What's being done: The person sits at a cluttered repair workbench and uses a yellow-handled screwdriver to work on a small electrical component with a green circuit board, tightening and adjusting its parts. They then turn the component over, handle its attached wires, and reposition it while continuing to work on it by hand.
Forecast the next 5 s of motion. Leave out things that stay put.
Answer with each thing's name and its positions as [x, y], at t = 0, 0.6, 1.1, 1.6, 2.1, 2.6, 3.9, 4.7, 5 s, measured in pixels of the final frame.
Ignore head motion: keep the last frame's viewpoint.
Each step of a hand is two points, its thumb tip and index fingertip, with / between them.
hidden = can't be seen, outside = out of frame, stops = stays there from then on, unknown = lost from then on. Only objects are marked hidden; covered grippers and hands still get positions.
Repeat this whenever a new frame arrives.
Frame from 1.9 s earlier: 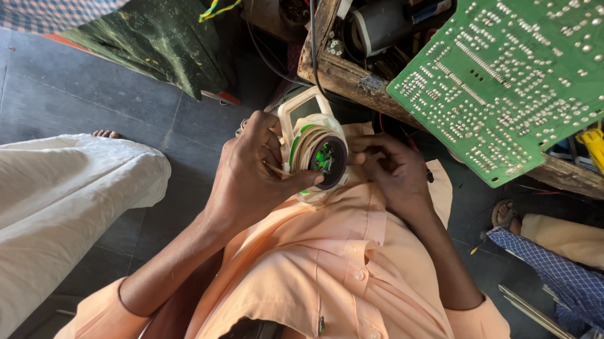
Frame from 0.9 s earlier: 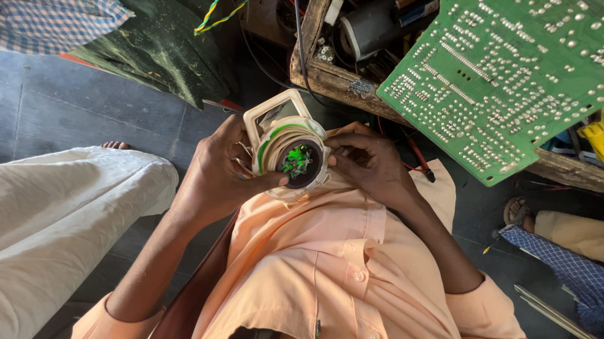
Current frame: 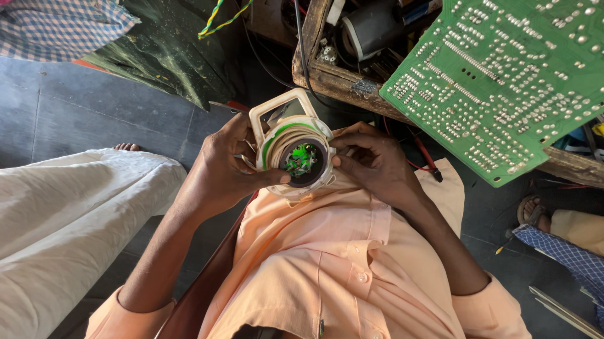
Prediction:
white and green extension cord reel: [296, 155] [299, 157] [289, 156] [315, 170] [317, 168] [317, 163] [287, 156] [302, 152] [313, 154]
left hand: [283, 176]/[270, 135] [287, 181]/[274, 131] [271, 169]/[264, 140] [278, 183]/[268, 191] [279, 183]/[268, 190] [281, 176]/[273, 174] [260, 148]/[269, 133] [281, 149]/[274, 137] [283, 156]/[281, 147]
right hand: [335, 162]/[330, 147] [329, 177]/[335, 120] [324, 175]/[326, 142] [345, 178]/[351, 183] [346, 176]/[352, 180] [345, 169]/[349, 165] [328, 169]/[315, 132] [335, 151]/[321, 122] [346, 148]/[324, 122]

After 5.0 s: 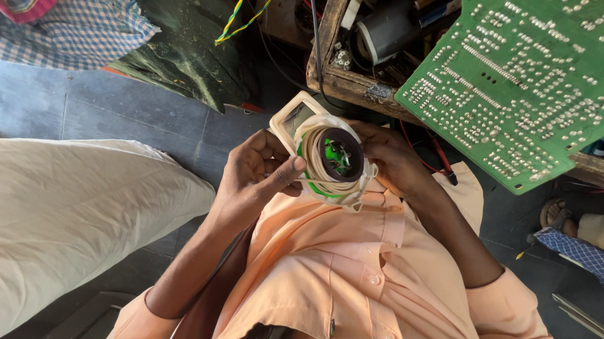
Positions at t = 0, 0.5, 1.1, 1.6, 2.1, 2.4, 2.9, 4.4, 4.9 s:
white and green extension cord reel: [327, 157] [319, 156] [320, 155] [321, 155] [324, 155] [319, 153] [326, 156] [315, 154] [314, 154]
left hand: [298, 160]/[295, 151] [286, 156]/[288, 134] [289, 157]/[290, 134] [296, 171]/[286, 159] [301, 177]/[290, 161] [293, 168]/[282, 157] [309, 183]/[294, 164] [287, 161]/[286, 135] [285, 160]/[285, 134]
right hand: [360, 152]/[338, 125] [350, 156]/[340, 119] stops

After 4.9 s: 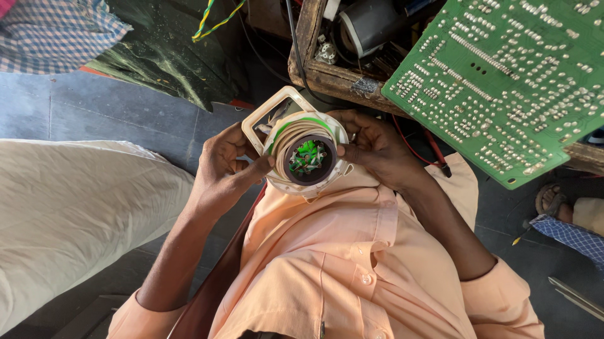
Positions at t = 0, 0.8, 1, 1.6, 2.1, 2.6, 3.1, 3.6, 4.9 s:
white and green extension cord reel: [303, 152] [302, 151] [302, 152] [304, 151] [310, 149] [312, 149] [313, 149] [318, 149] [319, 151]
left hand: [273, 159]/[272, 132] [271, 157]/[271, 129] [272, 155]/[272, 131] [265, 143]/[252, 116] [305, 155]/[304, 142] [302, 153]/[301, 138] [303, 152]/[301, 139] [307, 149]/[305, 138] [306, 154]/[303, 147]
right hand: [336, 152]/[327, 116] [336, 152]/[328, 117] [335, 154]/[326, 119] [338, 152]/[328, 116] [335, 152]/[325, 118] [334, 150]/[326, 117] [330, 151]/[323, 120] [320, 162]/[323, 117] [324, 159]/[324, 121]

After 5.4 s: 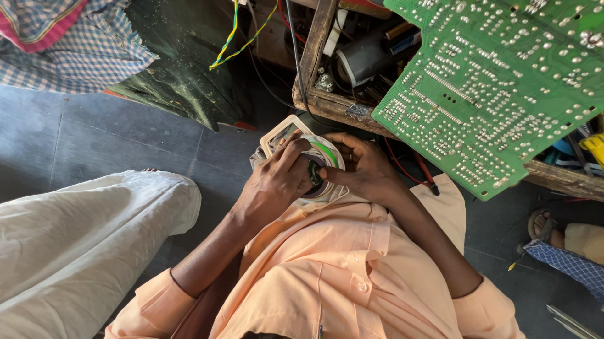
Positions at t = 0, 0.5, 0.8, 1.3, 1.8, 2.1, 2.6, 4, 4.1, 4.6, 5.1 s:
white and green extension cord reel: [317, 169] [310, 167] [313, 167] [319, 168] [319, 169] [319, 169] [311, 167] [273, 145] [277, 145] [234, 116] [226, 116]
left hand: [306, 177]/[303, 163] [295, 166]/[289, 165] [307, 173]/[305, 162] [306, 171]/[308, 159] [308, 172]/[316, 158] [309, 171]/[317, 160] [280, 146]/[255, 114] [255, 169]/[255, 120] [262, 169]/[258, 121] [212, 144]/[212, 104] [239, 146]/[220, 98]
right hand: [322, 176]/[322, 141] [326, 170]/[324, 140] [327, 172]/[324, 139] [326, 172]/[324, 138] [325, 173]/[322, 137] [325, 172]/[324, 137] [329, 172]/[322, 133] [311, 196]/[304, 135] [307, 186]/[306, 123] [269, 208]/[252, 151] [297, 168]/[294, 115]

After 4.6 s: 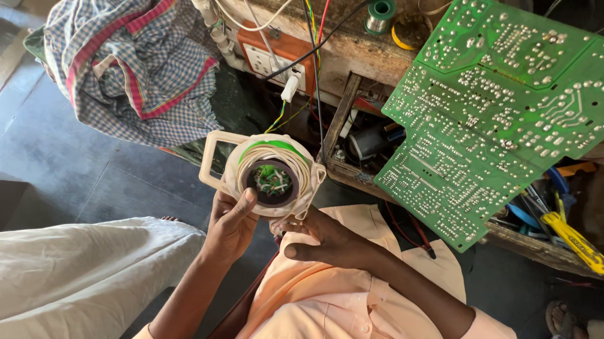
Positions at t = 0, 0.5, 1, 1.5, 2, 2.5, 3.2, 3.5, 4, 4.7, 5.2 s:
white and green extension cord reel: [270, 174] [266, 173] [285, 188] [286, 190] [280, 186] [282, 188] [282, 193] [284, 194] [288, 196] [295, 196] [297, 200]
left hand: [251, 193]/[255, 164] [272, 196]/[264, 160] [286, 213]/[277, 174] [286, 214]/[280, 177] [284, 212]/[280, 178] [289, 212]/[282, 184] [290, 214]/[280, 183] [294, 216]/[282, 185] [295, 218]/[287, 185] [275, 227]/[287, 193] [298, 231]/[289, 189]
right hand: [288, 250]/[277, 203] [314, 218]/[315, 177] [312, 196]/[317, 178] [319, 199]/[310, 177] [314, 196]/[315, 178] [318, 196]/[322, 183] [317, 208]/[316, 183] [321, 206]/[309, 179] [324, 205]/[316, 185] [328, 198]/[325, 181] [330, 201]/[332, 197]

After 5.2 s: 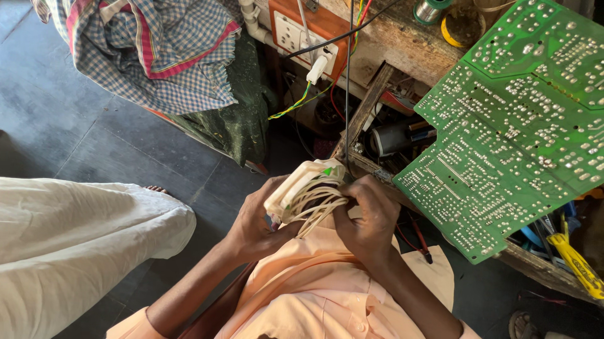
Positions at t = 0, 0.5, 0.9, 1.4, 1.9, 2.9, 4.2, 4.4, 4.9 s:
white and green extension cord reel: [306, 190] [295, 184] [282, 176] [292, 183] [301, 191] [288, 177] [295, 180] stops
left hand: [302, 222]/[300, 177] [295, 208]/[286, 173] [285, 195]/[271, 164] [290, 202]/[278, 168] [294, 209]/[284, 174] [284, 201]/[272, 169] [281, 199]/[278, 161] [269, 194]/[275, 158] [283, 193]/[277, 159]
right hand: [340, 195]/[343, 191] [329, 202]/[338, 189] [311, 222]/[319, 184] [324, 196]/[329, 169] [342, 201]/[340, 181] [321, 207]/[330, 171] [317, 207]/[329, 193] [321, 200]/[331, 191] [321, 208]/[321, 193]

